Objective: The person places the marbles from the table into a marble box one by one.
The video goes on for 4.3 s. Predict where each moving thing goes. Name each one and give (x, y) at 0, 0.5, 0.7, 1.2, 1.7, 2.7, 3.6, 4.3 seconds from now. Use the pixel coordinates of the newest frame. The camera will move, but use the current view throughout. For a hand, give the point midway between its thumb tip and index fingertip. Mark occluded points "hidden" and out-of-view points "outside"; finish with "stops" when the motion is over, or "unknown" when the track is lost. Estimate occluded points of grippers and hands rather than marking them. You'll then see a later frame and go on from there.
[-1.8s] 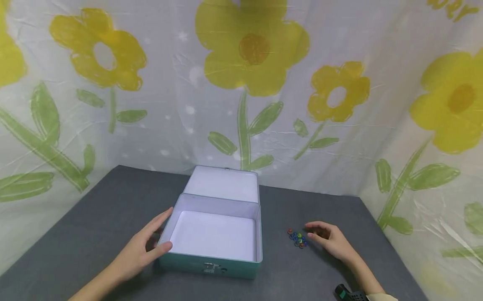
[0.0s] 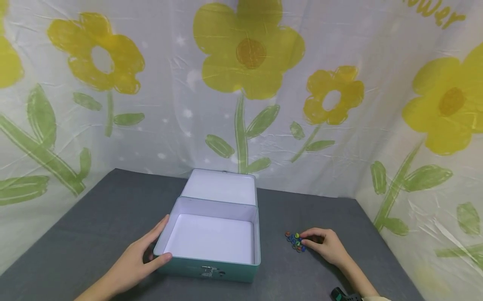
blue glass marble: (300, 237) (302, 234) (302, 230) (302, 222) (289, 214) (265, 202) (233, 204) (218, 204)
right hand: (295, 240) (298, 234) (298, 229) (298, 222) (285, 214) (261, 202) (230, 205) (216, 205)

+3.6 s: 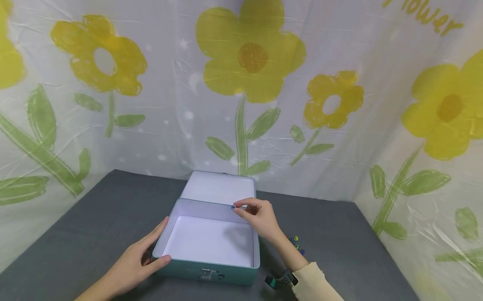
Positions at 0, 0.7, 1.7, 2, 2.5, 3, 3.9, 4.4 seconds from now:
blue glass marble: (233, 207) (219, 206) (213, 219) (213, 228) stops
right hand: (230, 208) (216, 207) (209, 219) (212, 217) (217, 214) (239, 210) (284, 222) (299, 231)

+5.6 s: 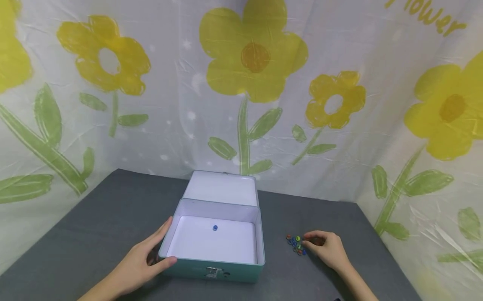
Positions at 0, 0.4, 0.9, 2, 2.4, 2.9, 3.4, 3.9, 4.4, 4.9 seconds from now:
pale green glass marble: (300, 246) (300, 246) (300, 244) (302, 235) (303, 225) (291, 215) (279, 211) (268, 208) (259, 204) (250, 204)
right hand: (298, 239) (296, 241) (294, 244) (299, 234) (299, 223) (288, 216) (276, 211) (265, 208) (256, 205) (249, 205)

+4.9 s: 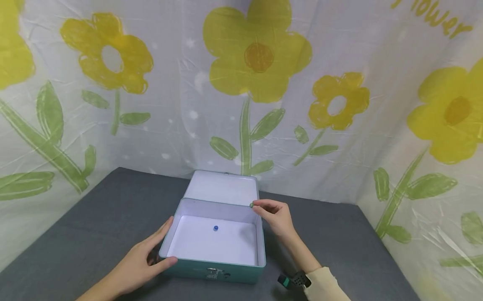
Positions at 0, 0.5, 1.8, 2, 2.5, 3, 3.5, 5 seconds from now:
pale green glass marble: (251, 205) (243, 202) (217, 210) (215, 214) (205, 240) stops
right hand: (250, 206) (241, 202) (215, 211) (213, 214) (214, 210) (220, 209) (235, 209) (293, 222)

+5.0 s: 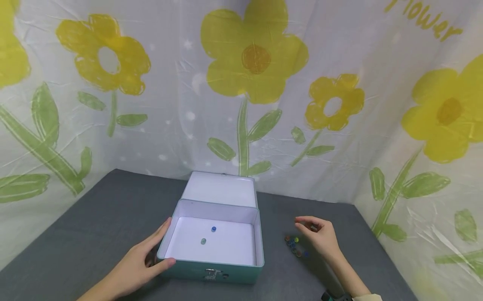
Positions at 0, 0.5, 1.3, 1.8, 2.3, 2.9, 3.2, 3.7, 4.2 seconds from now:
dark blue glass marble: (306, 254) (306, 254) (306, 254) (306, 254) (306, 254) (306, 254) (306, 254) (305, 249) (306, 243)
right hand: (290, 222) (299, 228) (300, 237) (299, 239) (297, 237) (297, 242) (300, 245) (301, 250) (302, 242)

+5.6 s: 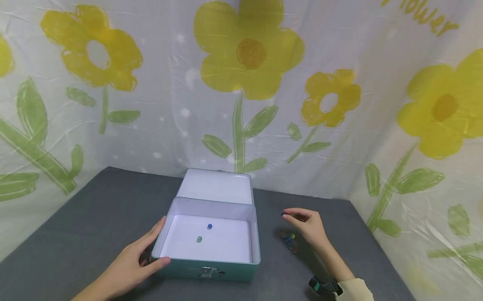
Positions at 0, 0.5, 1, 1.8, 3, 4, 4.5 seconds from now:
dark blue glass marble: (283, 214) (267, 206) (255, 204) (242, 204) (221, 202) (213, 211) (209, 229)
right hand: (279, 214) (264, 208) (251, 205) (238, 204) (217, 203) (209, 212) (214, 208)

